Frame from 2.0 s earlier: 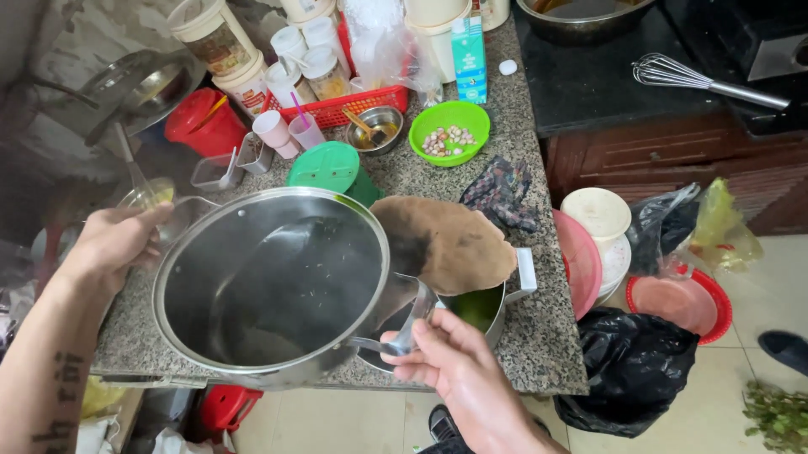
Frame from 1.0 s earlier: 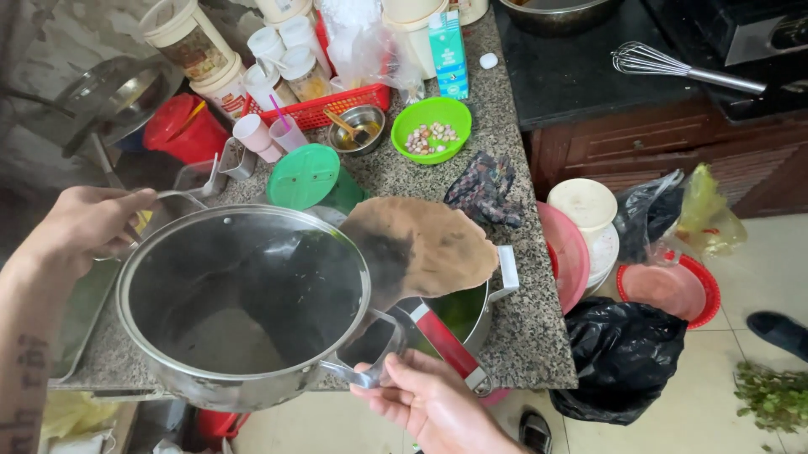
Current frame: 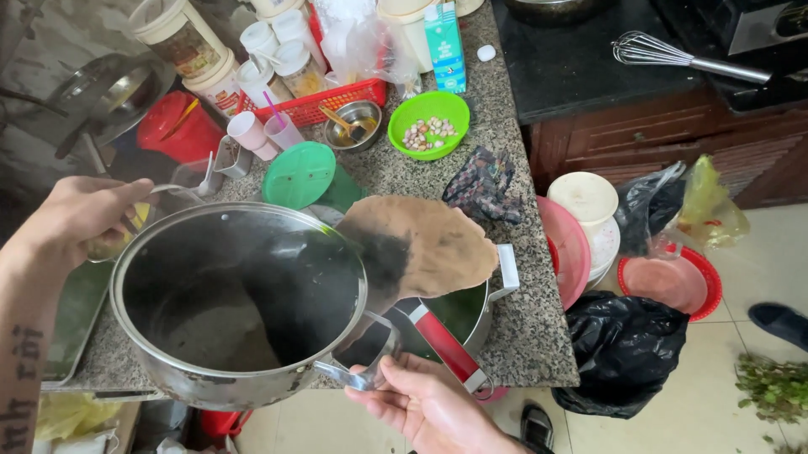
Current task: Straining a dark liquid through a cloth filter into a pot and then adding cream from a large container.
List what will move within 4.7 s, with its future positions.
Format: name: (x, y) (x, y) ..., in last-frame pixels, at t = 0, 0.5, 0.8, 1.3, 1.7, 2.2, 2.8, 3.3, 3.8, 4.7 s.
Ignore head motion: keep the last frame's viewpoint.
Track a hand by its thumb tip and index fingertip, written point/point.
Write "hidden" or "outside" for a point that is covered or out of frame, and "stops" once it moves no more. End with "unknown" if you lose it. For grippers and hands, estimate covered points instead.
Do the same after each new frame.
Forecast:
left hand: (149, 184)/(154, 203) (146, 180)/(149, 201) (145, 177)/(150, 199) (143, 178)/(145, 198) (143, 180)/(144, 200) (144, 175)/(141, 193) (141, 217)/(139, 234) (141, 213)/(140, 233) (156, 184)/(150, 196) (175, 161)/(163, 178)
right hand: (381, 363)/(382, 370) (385, 357)/(383, 372) (385, 357)/(380, 367) (382, 363)/(380, 367) (384, 362)/(379, 372) (385, 361)/(384, 376) (381, 343)/(375, 357) (396, 337)/(393, 344) (388, 362)/(389, 373) (379, 367)/(375, 379)

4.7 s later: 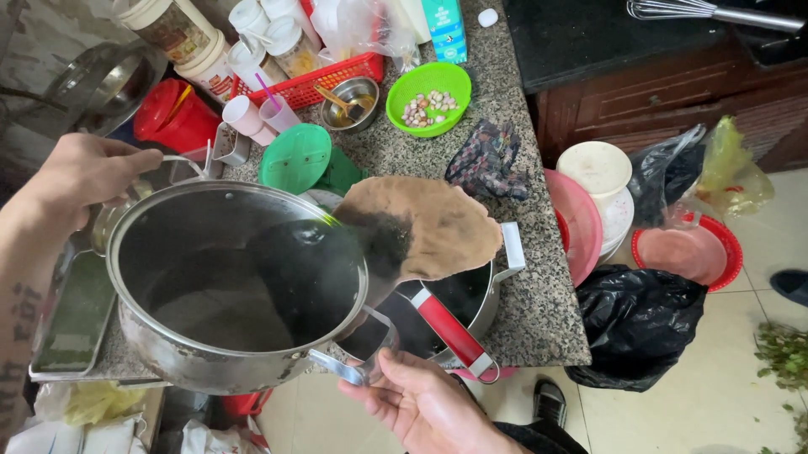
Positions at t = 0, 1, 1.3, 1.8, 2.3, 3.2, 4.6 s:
two-handled stainless steel pot: (239, 280) (231, 273) (226, 276) (218, 292) (227, 286) (238, 245) (318, 211)
left hand: (162, 153)/(152, 171) (162, 141)/(152, 153) (152, 145)/(146, 156) (112, 209)/(123, 221) (133, 165)/(131, 185) (201, 105)/(187, 120) (417, 65)/(413, 62)
right hand: (382, 355)/(378, 367) (373, 357)/(367, 366) (370, 355)/(363, 362) (374, 313)/(365, 333) (382, 352)/(376, 359) (368, 341)/(345, 358) (319, 346)/(312, 374)

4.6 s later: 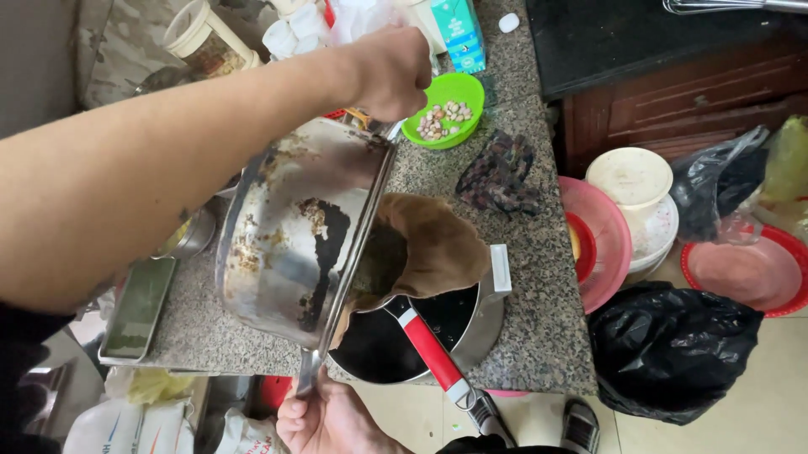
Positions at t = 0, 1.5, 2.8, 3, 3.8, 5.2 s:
two-handled stainless steel pot: (307, 233) (288, 233) (283, 243) (284, 246) (279, 232) (323, 280)
left hand: (401, 89)/(392, 89) (406, 88)/(432, 67) (370, 86)/(398, 61) (359, 89)/(396, 62) (364, 81)/(392, 41) (125, 336)/(147, 312)
right hand: (316, 358)/(303, 387) (297, 352)/(269, 370) (303, 364)/(278, 384) (307, 364)/(280, 386) (296, 348)/(275, 362) (587, 133)/(560, 181)

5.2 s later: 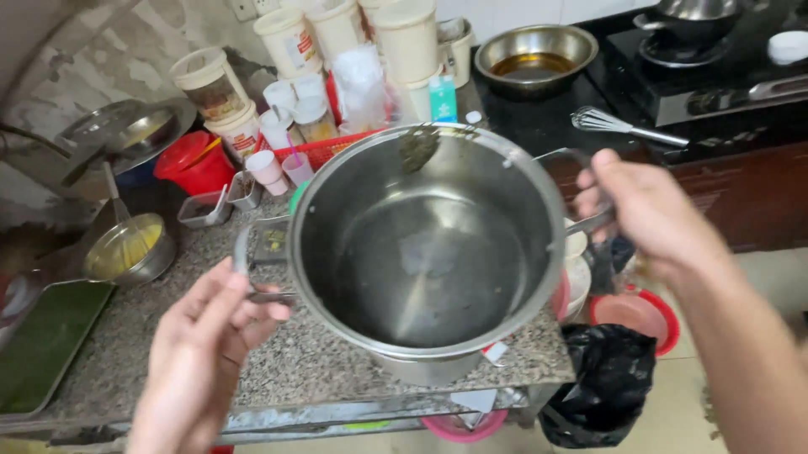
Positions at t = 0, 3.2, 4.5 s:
two-handled stainless steel pot: (427, 240) (676, 178) (523, 213)
dark patterned rag: hidden (414, 222) (451, 201)
left hand: (245, 279)/(251, 268) (412, 205)/(397, 202) outside/(389, 441)
right hand: (601, 153)/(578, 186) (770, 155)/(779, 181) (608, 181)/(607, 197)

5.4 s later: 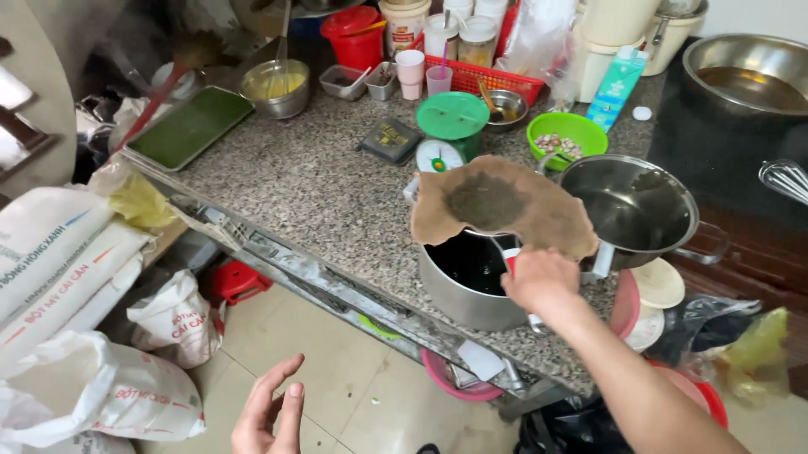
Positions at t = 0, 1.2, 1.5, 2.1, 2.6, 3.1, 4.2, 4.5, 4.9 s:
red-handled strainer lined with brown cloth: (497, 208) (522, 178) (535, 195) (535, 202) (528, 202) (530, 189) (523, 185) (519, 187) (516, 195)
left hand: (296, 386)/(299, 364) (303, 367)/(302, 336) (307, 372)/(308, 341) (326, 368)/(333, 342) (376, 307)/(385, 289) (382, 209)/(387, 202) (376, 298)/(384, 268) (368, 306)/(381, 269) (360, 295)/(380, 269)
right hand: (500, 272)/(530, 267) (624, 204)/(657, 221) (646, 210)/(685, 223) (642, 215)/(678, 221) (633, 214)/(666, 219) (642, 207)/(679, 221) (638, 199)/(688, 216) (625, 201)/(665, 215) (616, 209)/(652, 216)

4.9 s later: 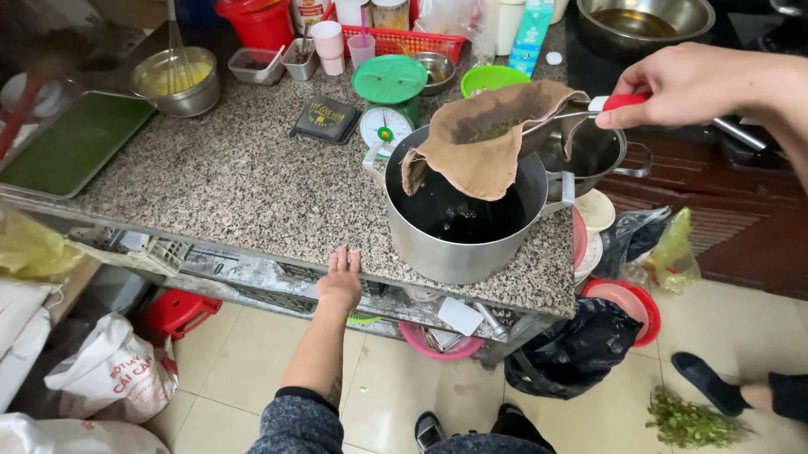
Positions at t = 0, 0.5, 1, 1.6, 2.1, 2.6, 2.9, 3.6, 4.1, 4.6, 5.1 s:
red-handled strainer lined with brown cloth: (489, 135) (497, 136) (505, 132) (490, 132) (489, 129) (494, 124) (495, 123) (504, 123) (505, 127) (505, 133) (507, 138)
right hand: (595, 123)/(624, 125) (610, 123)/(638, 126) (625, 115)/(660, 118) (605, 115)/(640, 118) (606, 112)/(640, 116) (609, 107)/(643, 112) (613, 107)/(647, 109) (624, 107)/(662, 111) (625, 110)/(657, 114) stops

